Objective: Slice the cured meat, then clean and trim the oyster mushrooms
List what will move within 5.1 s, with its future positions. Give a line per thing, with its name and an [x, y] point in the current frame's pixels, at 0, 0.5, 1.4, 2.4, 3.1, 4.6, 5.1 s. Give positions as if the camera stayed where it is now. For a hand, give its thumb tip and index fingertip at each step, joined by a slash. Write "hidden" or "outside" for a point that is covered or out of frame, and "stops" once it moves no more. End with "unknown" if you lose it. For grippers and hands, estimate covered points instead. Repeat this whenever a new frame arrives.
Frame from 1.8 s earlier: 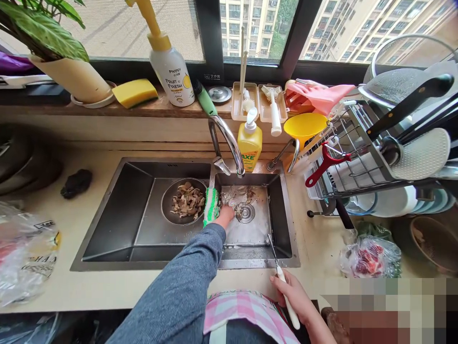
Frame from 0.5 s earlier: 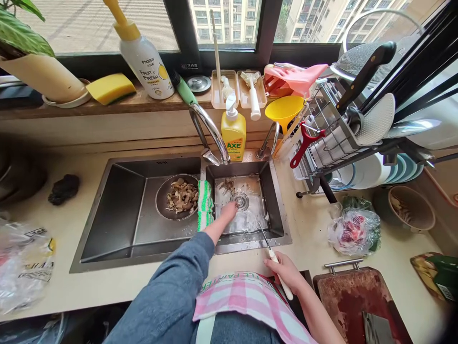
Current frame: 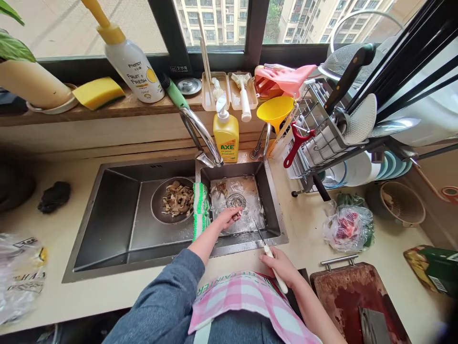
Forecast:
oyster mushroom piece: [238, 212] [246, 217] [244, 225] hidden hidden hidden hidden
left hand: [242, 207]/[242, 211] [247, 220]/[246, 214] [243, 225]/[243, 221] [216, 201]/[219, 192] [245, 215]/[245, 216] [236, 215]/[235, 214] [245, 222]/[245, 224]

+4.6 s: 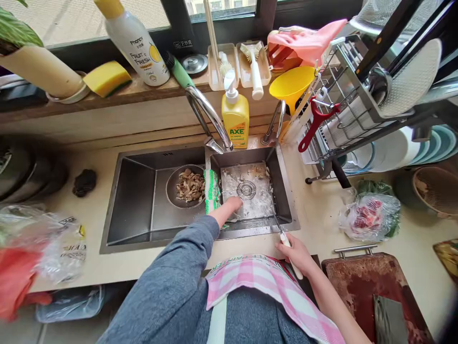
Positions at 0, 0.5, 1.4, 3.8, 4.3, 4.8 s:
white-handled kitchen scissors: [285, 241] [280, 238] [310, 223] [315, 217] stops
small oyster mushroom bits: hidden [249, 210] [237, 206] hidden hidden hidden
left hand: [247, 201]/[246, 201] [256, 209]/[256, 211] [239, 196]/[243, 193] [189, 219]/[188, 215] stops
right hand: [277, 244]/[282, 245] [274, 243]/[278, 244] [302, 229]/[315, 228] unknown

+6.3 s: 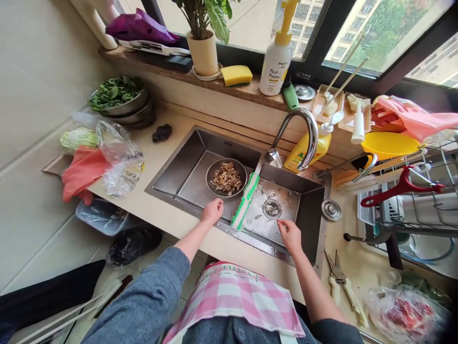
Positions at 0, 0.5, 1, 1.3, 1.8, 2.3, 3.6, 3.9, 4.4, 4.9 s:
oyster mushroom piece: hidden hidden hidden [241, 180] [253, 210] [253, 216] [254, 219] [252, 218] [241, 208] hidden
left hand: [221, 205]/[223, 204] [237, 190]/[235, 191] [243, 182]/[241, 184] [242, 185]/[237, 186] [254, 221]/[248, 218] [256, 224]/[247, 223] [257, 226]/[254, 215] [253, 220]/[252, 219] [243, 212]/[241, 210] [216, 193]/[216, 190]
right hand: [279, 221]/[276, 222] [286, 243]/[284, 241] [277, 234]/[276, 234] [265, 215]/[263, 214] [257, 219]/[253, 213] [259, 222]/[256, 220] [255, 225]/[254, 230] [255, 225]/[254, 227] [259, 227]/[260, 231] [272, 236]/[275, 241]

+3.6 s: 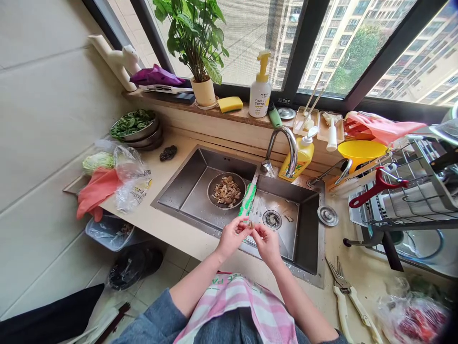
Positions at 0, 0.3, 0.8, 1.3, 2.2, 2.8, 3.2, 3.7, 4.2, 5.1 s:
oyster mushroom piece: [250, 224] [248, 223] [238, 215] hidden hidden hidden hidden hidden hidden hidden
oyster mushroom piece: hidden hidden hidden hidden hidden [234, 197] [255, 213] [252, 215] [237, 198] hidden
left hand: [252, 230]/[250, 221] [249, 225]/[249, 224] [240, 218]/[239, 217] [216, 205]/[216, 202] [228, 196]/[228, 195] [234, 200]/[237, 200] [256, 217]/[258, 217] [255, 219]/[255, 218] [241, 201]/[239, 201] [218, 215]/[218, 212]
right hand: [250, 229]/[250, 234] [251, 228]/[250, 231] [254, 231]/[256, 237] [269, 242]/[272, 248] [273, 237]/[276, 245] [258, 216]/[259, 219] [253, 217]/[254, 218] [257, 218]/[256, 224] [265, 223]/[264, 229] [281, 208]/[282, 207]

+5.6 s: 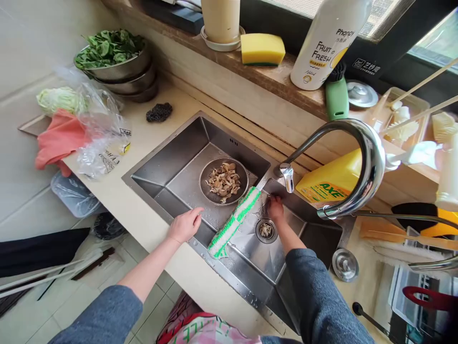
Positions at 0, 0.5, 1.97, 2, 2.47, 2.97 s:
right hand: [270, 204]/[269, 198] [248, 223]/[251, 215] [273, 241]/[272, 235] [272, 242]/[271, 237] [267, 235]/[269, 234] unknown

